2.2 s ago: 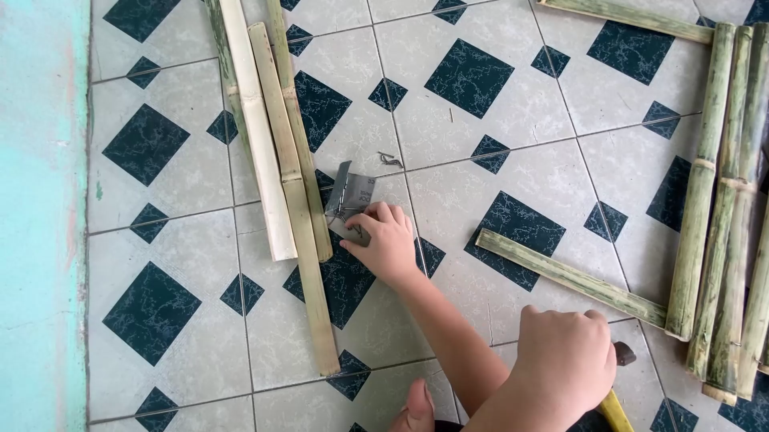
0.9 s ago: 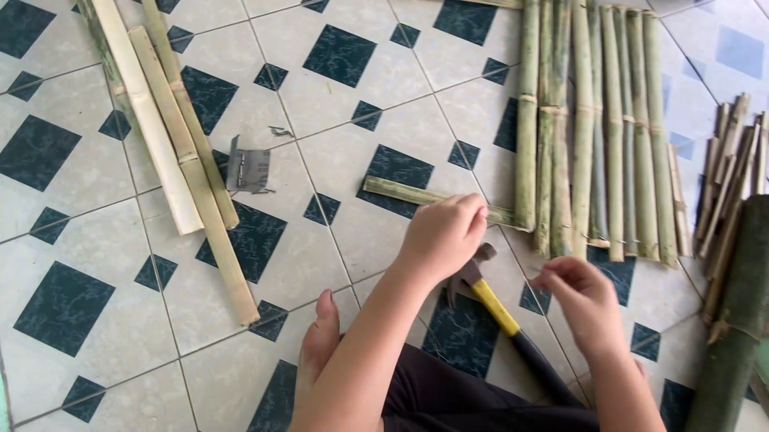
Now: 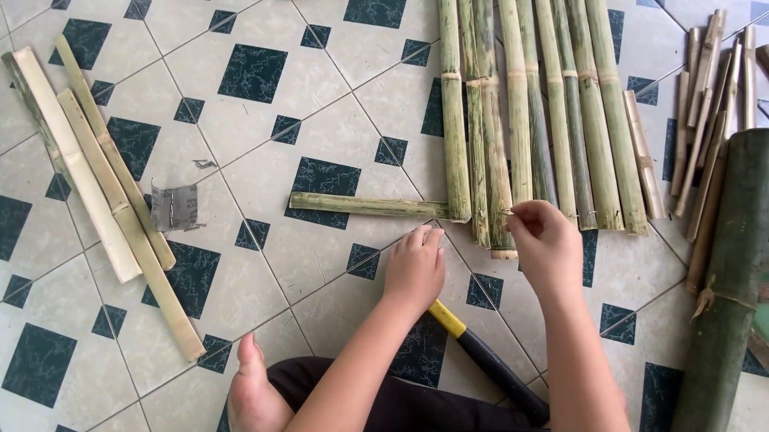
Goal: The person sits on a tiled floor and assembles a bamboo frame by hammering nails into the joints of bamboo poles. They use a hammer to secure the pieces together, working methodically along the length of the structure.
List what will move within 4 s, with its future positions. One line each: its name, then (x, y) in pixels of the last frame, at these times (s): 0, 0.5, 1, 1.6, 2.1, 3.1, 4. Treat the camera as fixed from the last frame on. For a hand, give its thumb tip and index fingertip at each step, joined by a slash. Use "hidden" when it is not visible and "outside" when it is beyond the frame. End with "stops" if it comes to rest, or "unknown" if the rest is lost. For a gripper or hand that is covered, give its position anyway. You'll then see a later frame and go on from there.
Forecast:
small metal nail: (507, 214) (531, 195) (522, 194) (523, 188) (560, 194) (523, 198) (486, 220)
green bamboo slat: (452, 86) (452, 86) (452, 86) (460, 58) (460, 97) (466, 140) (466, 140)
bamboo frame of slats nailed to crosspieces: (519, 102) (519, 102) (519, 102) (527, 68) (528, 99) (534, 146) (534, 146)
left hand: (440, 252)/(441, 233) (455, 194)/(444, 182) (459, 183)/(448, 168) (447, 187)/(445, 187) (440, 227)/(450, 221) (450, 336)/(431, 323) (477, 295)/(459, 299)
right hand: (514, 225)/(512, 216) (540, 207)/(532, 195) (531, 206)/(521, 195) (531, 197)/(524, 187) (573, 193)/(566, 179) (536, 207)/(526, 199) (498, 223)/(488, 221)

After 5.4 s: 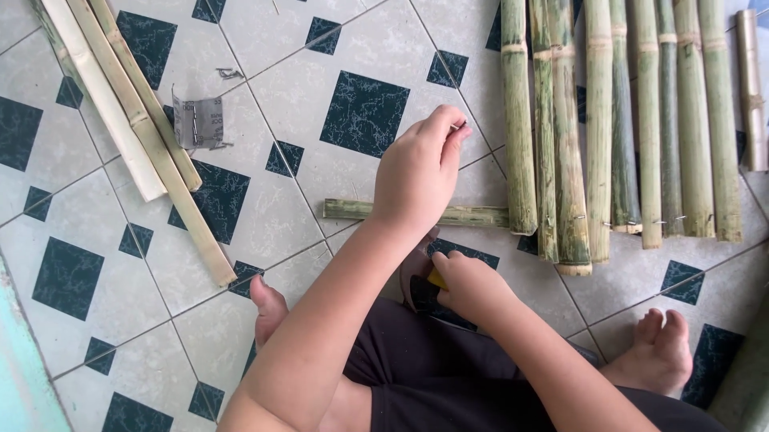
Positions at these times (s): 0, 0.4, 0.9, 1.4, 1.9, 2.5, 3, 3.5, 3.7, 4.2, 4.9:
claw hammer with yellow and black handle: (471, 300) (613, 333) outside outside outside outside (768, 311) outside (768, 308) (750, 306) (709, 303)
small metal nail: (461, 125) (461, 113) (544, 194) (547, 198) (546, 196) (546, 198) (546, 203) (543, 205) (546, 209) (540, 210) (537, 210)
left hand: (464, 130)/(461, 125) (465, 121)/(464, 119) (544, 200)/(543, 198) (543, 201)/(542, 200) (541, 199)/(543, 200) (542, 201)/(542, 202) (544, 206)/(542, 206) (543, 210)/(539, 209) (549, 210)/(537, 212) (548, 211)/(536, 212) (539, 217)/(533, 215)
right hand: (448, 293)/(441, 263) (518, 293)/(523, 269) (697, 243)/(712, 244) (663, 229)/(674, 232) (648, 228)/(659, 227) (633, 234)/(645, 232) (634, 233)/(646, 242) (629, 234)/(646, 260) (629, 234)/(648, 261) (618, 236)/(634, 263) (586, 238)/(591, 236)

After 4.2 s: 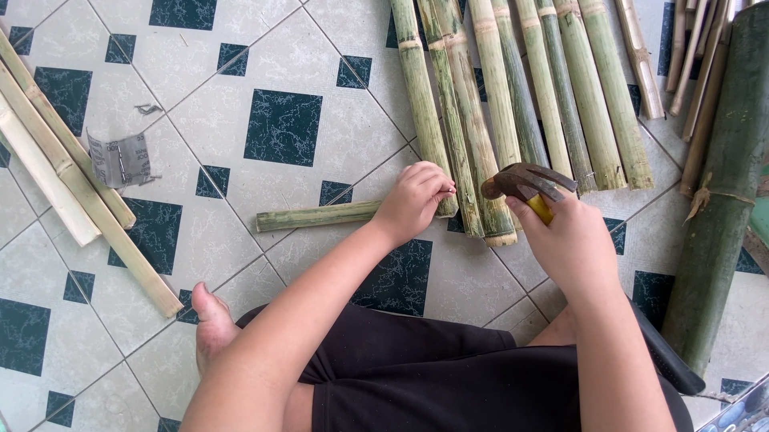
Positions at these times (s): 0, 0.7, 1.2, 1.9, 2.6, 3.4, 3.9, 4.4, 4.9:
claw hammer with yellow and black handle: (578, 252) (547, 255) (540, 260) (533, 257) (546, 254) (534, 259) (535, 261) stops
left hand: (459, 191)/(449, 193) (453, 198)/(448, 196) (448, 192)/(444, 199) (447, 196)/(446, 199) (450, 227)/(457, 189) (450, 227)/(447, 195) (454, 227)/(447, 199) (456, 200)/(449, 200) (455, 203)/(454, 196)
right hand: (512, 205)/(533, 229) (483, 212)/(492, 209) (469, 215)/(486, 205) (467, 213)/(486, 212) (484, 210)/(512, 235) (470, 214)/(486, 203) (473, 221)/(495, 225) (473, 221)/(491, 214) (471, 222)/(491, 235)

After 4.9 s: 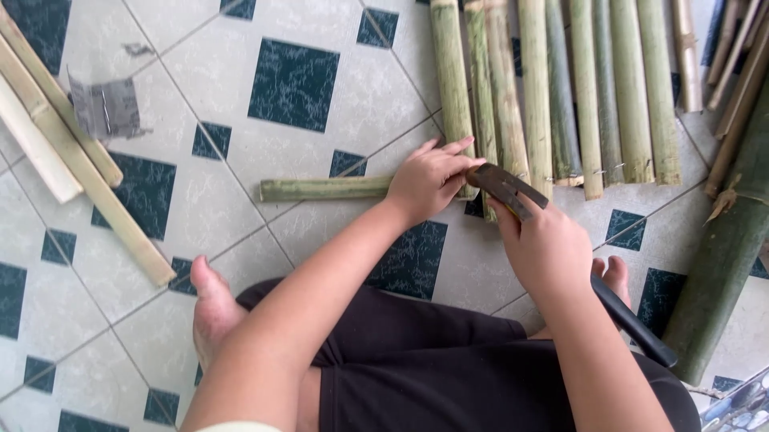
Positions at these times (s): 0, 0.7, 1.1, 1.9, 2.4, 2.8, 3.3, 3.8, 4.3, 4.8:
claw hammer with yellow and black handle: (560, 252) (558, 254) (559, 250) (569, 242) (572, 240) (577, 242) (581, 245) (577, 244) stops
left hand: (474, 178)/(474, 170) (470, 178)/(465, 175) (475, 177)/(463, 176) (476, 180)/(467, 179) (461, 183)/(476, 173) (465, 190)/(477, 181) (462, 203)/(473, 190) (464, 204)/(467, 189) (463, 204)/(463, 187) (463, 204)/(458, 186)
right hand: (494, 200)/(514, 215) (489, 208)/(514, 217) (501, 203)/(521, 215) (514, 191)/(534, 194) (518, 191)/(536, 203) (523, 187)/(540, 201) (523, 190)/(541, 213) (519, 193)/(537, 214) (520, 194)/(534, 210) (521, 194)/(532, 206)

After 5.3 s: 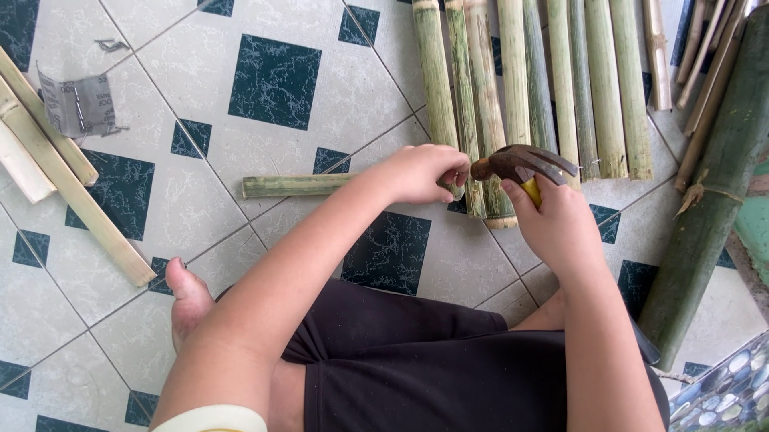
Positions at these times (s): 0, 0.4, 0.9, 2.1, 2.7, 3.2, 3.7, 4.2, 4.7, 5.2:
claw hammer with yellow and black handle: (564, 238) (566, 234) (575, 230) (541, 234) (532, 236) (528, 234) (525, 233) (532, 235) (544, 230) (554, 229)
green bamboo slat: (430, 42) (431, 39) (440, 25) (440, 33) (427, 43) (427, 47) (428, 51) (429, 47) (429, 47) (428, 39)
left hand: (451, 198)/(456, 185) (486, 165)/(445, 109) (466, 157)/(441, 115) (449, 158)/(430, 125) (440, 155)/(430, 125) (434, 153)/(430, 123) (430, 151)/(429, 121) (451, 188)/(418, 125) (439, 207)/(405, 148) (456, 194)/(425, 162)
right hand: (510, 186)/(524, 196) (509, 179)/(523, 190) (520, 174)/(534, 190) (476, 183)/(489, 180) (465, 183)/(486, 196) (464, 182)/(482, 194) (463, 183)/(482, 194) (465, 186)/(483, 192) (479, 175)/(493, 188) (486, 168)/(504, 186)

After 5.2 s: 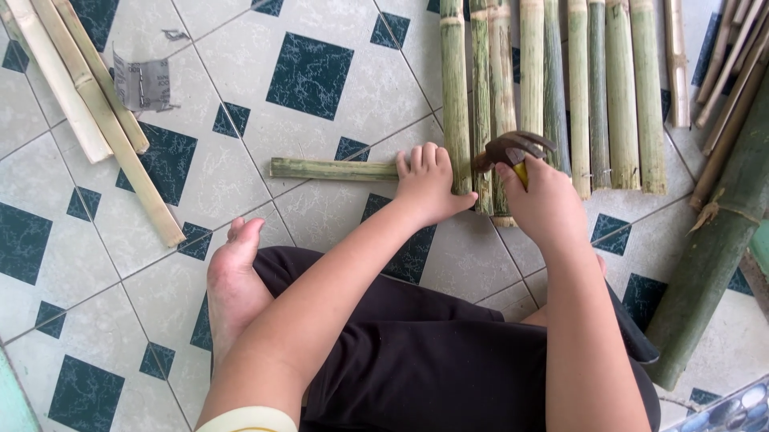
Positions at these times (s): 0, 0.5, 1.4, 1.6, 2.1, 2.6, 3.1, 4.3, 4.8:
claw hammer with yellow and black handle: (559, 230) (559, 225) (570, 229) (564, 226) (570, 234) (574, 230) (560, 230) (638, 362) (455, 314)
green bamboo slat: (453, 46) (457, 51) (452, 68) stops
left hand: (471, 197)/(444, 165) (473, 204)/(442, 158) (470, 184)/(466, 132) (470, 192)/(465, 136) (468, 208)/(468, 141) (468, 207)/(464, 140) (468, 215)/(468, 141) (456, 145)/(470, 110) (450, 141)/(461, 107)
right hand: (499, 169)/(515, 188) (503, 166)/(519, 191) (517, 174)/(528, 205) (510, 190)/(529, 211) (534, 170)/(528, 188) (542, 157)/(537, 181) (518, 168)/(516, 188) (643, 194)/(617, 192) (510, 234)/(474, 249)

